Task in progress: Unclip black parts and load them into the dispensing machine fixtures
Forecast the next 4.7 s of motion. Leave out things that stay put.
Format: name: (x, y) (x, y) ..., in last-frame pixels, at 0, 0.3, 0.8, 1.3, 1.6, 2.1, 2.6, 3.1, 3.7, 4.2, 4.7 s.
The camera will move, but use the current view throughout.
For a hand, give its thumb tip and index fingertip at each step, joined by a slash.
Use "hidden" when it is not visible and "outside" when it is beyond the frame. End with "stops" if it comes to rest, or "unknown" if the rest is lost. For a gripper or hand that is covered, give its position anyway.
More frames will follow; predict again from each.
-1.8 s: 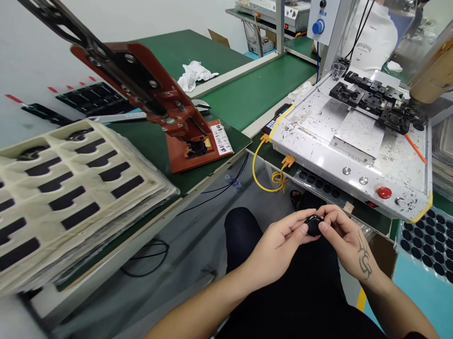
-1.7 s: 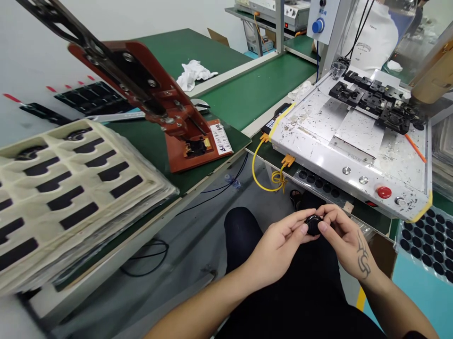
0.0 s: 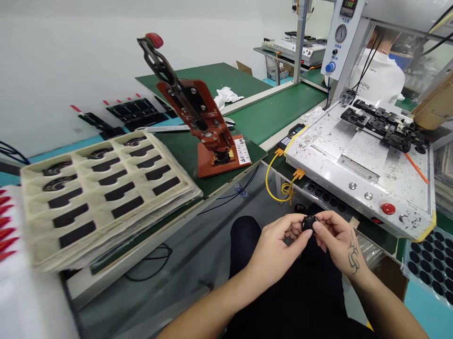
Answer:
round black watch case: (309, 223) (307, 225) (293, 222) (181, 280) outside hidden hidden hidden hidden hidden hidden
left hand: (309, 231)/(309, 223) (307, 229)/(307, 229) (293, 226)/(293, 225) (188, 292)/(170, 297) outside unknown
right hand: (314, 222)/(313, 222) (311, 224)/(312, 226) (298, 232)/(289, 213) (207, 278)/(155, 280) unknown

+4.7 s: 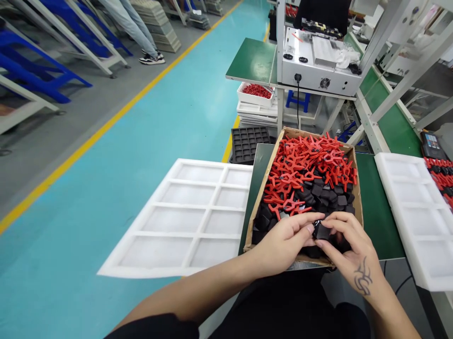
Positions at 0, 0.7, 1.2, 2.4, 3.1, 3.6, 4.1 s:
red spring clip: hidden hidden hidden (344, 188) (342, 238) (337, 244) (337, 244)
left hand: (323, 227)/(329, 217) (323, 226)/(329, 219) (332, 242)/(326, 224) (326, 236)/(324, 219) (326, 235)/(327, 220) (330, 241)/(331, 224) (329, 240)/(332, 225)
right hand: (322, 239)/(321, 227) (322, 240)/(321, 227) (336, 228)/(333, 212) (350, 196)/(346, 198) (348, 245)/(338, 238) (341, 249)/(334, 244) (341, 248)/(333, 243)

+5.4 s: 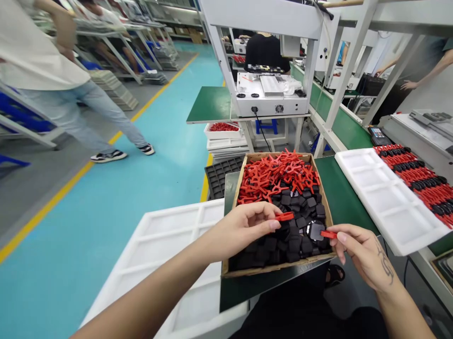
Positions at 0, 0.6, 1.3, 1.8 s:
round black watch case: (315, 231) (314, 233) (309, 237) (309, 238)
black square foam pad: (317, 232) (316, 235) (310, 241) (310, 242)
red spring clip: (329, 234) (329, 236) (323, 241) (323, 242)
red spring clip: (284, 217) (291, 235) (293, 239) (294, 241)
left hand: (283, 223)/(274, 226) (291, 247)/(292, 239) (292, 249)/(295, 240) (293, 252)/(296, 242)
right hand: (338, 232)/(327, 231) (337, 235)/(328, 234) (329, 240)/(322, 236) (329, 239)/(322, 237)

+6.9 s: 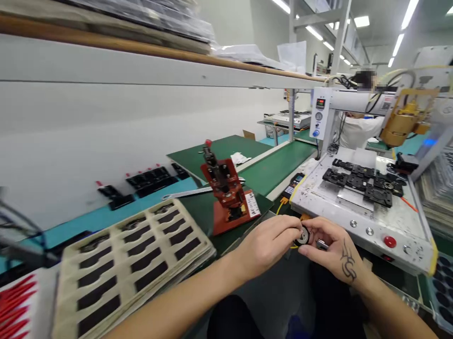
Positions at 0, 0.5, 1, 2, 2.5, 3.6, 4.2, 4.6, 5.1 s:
round black watch case: (302, 235) (378, 225) (449, 211) (385, 183) hidden hidden hidden hidden hidden
round black watch case: hidden hidden (392, 185) (378, 167) (354, 185) (343, 263) (341, 264) stops
left hand: (296, 237)/(305, 239) (373, 221)/(382, 225) (388, 188)/(383, 180) (384, 175)/(379, 169) (354, 191)/(355, 182) (341, 272)/(349, 262) (339, 274)/(348, 264) (337, 274)/(347, 264) (336, 272)/(345, 263)
right hand: (299, 248)/(299, 228) (370, 232)/(370, 219) (443, 216)/(444, 207) (383, 186)/(383, 183) (382, 183)/(381, 183) (368, 259)/(358, 252) (352, 260)/(345, 251) (358, 281)/(348, 277) (353, 262)/(347, 262)

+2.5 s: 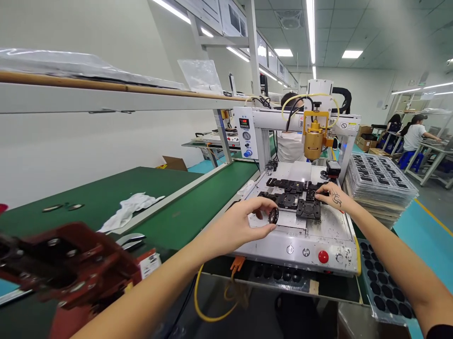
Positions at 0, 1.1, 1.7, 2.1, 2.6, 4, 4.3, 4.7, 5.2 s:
round black watch case: (274, 216) (291, 304) (289, 308) (287, 309) (285, 310) outside outside outside outside
round black glass cover: hidden hidden hidden hidden hidden (274, 323) (269, 337) outside outside
left hand: (273, 225)/(276, 212) (289, 319)/(296, 300) (287, 324)/(295, 304) (284, 325)/(294, 305) (282, 324)/(292, 304) outside/(247, 319) outside/(241, 328) outside/(241, 332) outside/(244, 332)
right hand: (315, 196)/(316, 195) (311, 289)/(302, 284) (300, 295)/(292, 286) (308, 320)/(297, 321) (299, 299)/(293, 303) (274, 316)/(278, 319) (267, 327)/(278, 337) (265, 333)/outside outside

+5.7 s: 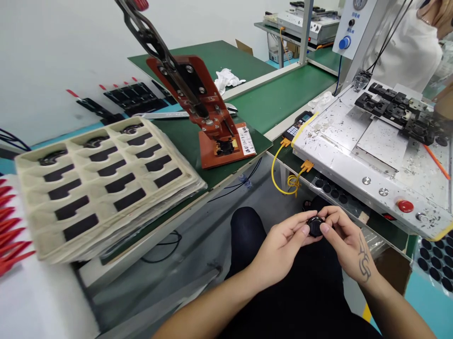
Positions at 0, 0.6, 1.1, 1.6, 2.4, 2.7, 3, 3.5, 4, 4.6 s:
round black watch case: (316, 226) (316, 223) (313, 217) (308, 220) (233, 234) outside hidden hidden hidden hidden
round black glass cover: (316, 226) (316, 221) (313, 217) (308, 219) (232, 232) outside hidden hidden hidden hidden
left hand: (314, 226)/(320, 212) (315, 231)/(320, 216) (312, 225)/(309, 206) (306, 226)/(307, 220) (240, 241)/(249, 211) outside/(110, 327) unknown
right hand: (323, 224)/(324, 234) (322, 225)/(327, 231) (317, 217)/(318, 218) (313, 222)/(311, 218) (244, 231)/(227, 236) (137, 286)/(137, 278) outside unknown

